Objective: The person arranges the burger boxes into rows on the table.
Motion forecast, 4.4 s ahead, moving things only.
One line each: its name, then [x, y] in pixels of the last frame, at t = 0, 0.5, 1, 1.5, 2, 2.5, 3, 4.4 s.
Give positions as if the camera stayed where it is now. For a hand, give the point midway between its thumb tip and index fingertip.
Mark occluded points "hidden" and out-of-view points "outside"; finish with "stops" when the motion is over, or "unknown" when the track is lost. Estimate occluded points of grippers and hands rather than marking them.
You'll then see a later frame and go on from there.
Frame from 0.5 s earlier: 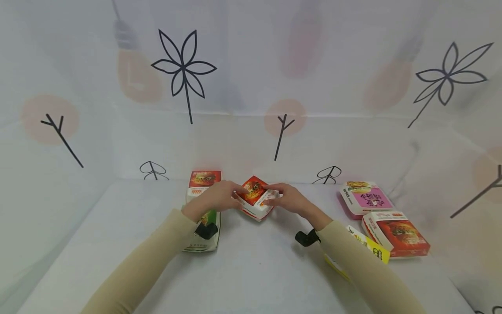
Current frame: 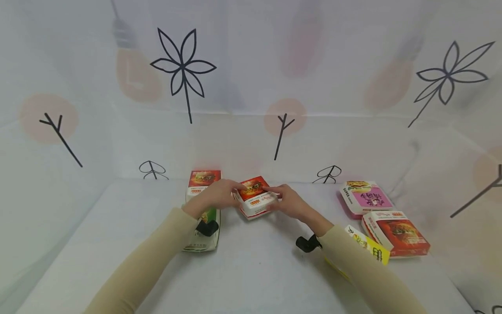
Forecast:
right hand: [272, 199] [270, 200] [266, 197] [264, 194] [266, 194] [275, 192] [303, 200] [371, 248]

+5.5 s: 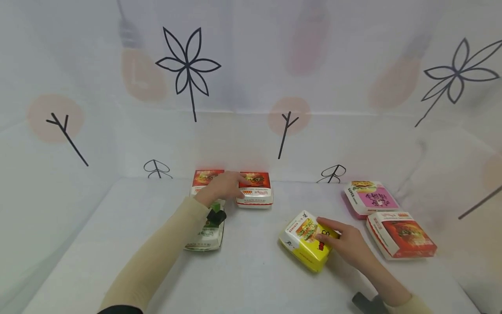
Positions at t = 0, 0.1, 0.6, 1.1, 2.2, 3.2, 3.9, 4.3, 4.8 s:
yellow and white burger box: [309, 241] [305, 240] [282, 238] [271, 235] [262, 235] stops
left hand: [254, 192] [254, 192] [254, 192] [254, 191] [248, 198] [253, 227] [253, 222] [251, 221] [251, 233]
right hand: [323, 230] [318, 229] [296, 225] [283, 223] [274, 223] stops

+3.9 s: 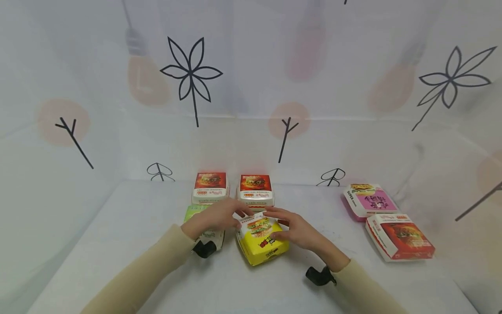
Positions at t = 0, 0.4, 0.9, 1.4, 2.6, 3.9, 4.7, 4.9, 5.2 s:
left hand: [254, 223] [252, 222] [253, 233] [257, 240] [252, 235] [262, 243] [254, 234] [256, 236] [260, 241]
right hand: [273, 226] [274, 227] [274, 227] [276, 224] [279, 231] [275, 235] [276, 244] stops

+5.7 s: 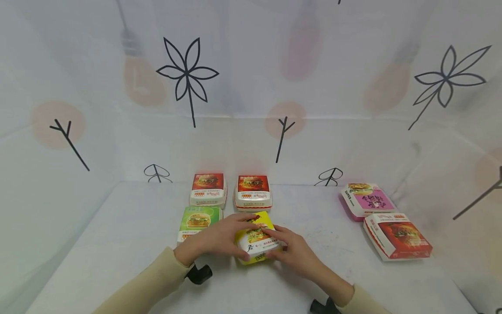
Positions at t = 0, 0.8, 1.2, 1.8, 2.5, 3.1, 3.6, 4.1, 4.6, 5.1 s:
pink burger box: [367, 201] [367, 201] [367, 201] [367, 201] [367, 201] [367, 201] [361, 201] [342, 201] [327, 202] [316, 201]
right hand: [270, 242] [272, 242] [276, 240] [315, 212] [385, 180] [390, 191] [379, 194] [359, 195] [343, 195] [333, 196]

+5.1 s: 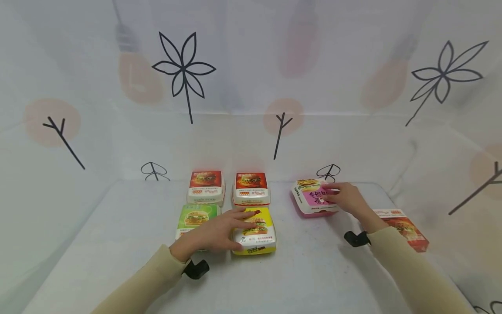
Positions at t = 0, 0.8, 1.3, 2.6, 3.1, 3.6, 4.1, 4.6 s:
left hand: [258, 238] [257, 238] [258, 235] [304, 193] [306, 197] stops

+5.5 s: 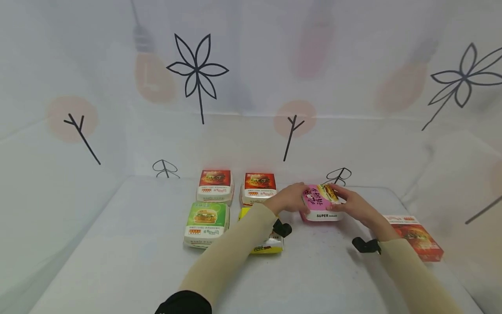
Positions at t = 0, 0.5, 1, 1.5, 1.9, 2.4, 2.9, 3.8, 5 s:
pink burger box: [322, 203] [321, 204] [320, 204] [318, 203] [316, 202] [317, 201] [314, 201] [312, 197] [308, 195]
right hand: [336, 196] [335, 196] [336, 195] [337, 198] [336, 199] [335, 198] [334, 204] [328, 200] [324, 195]

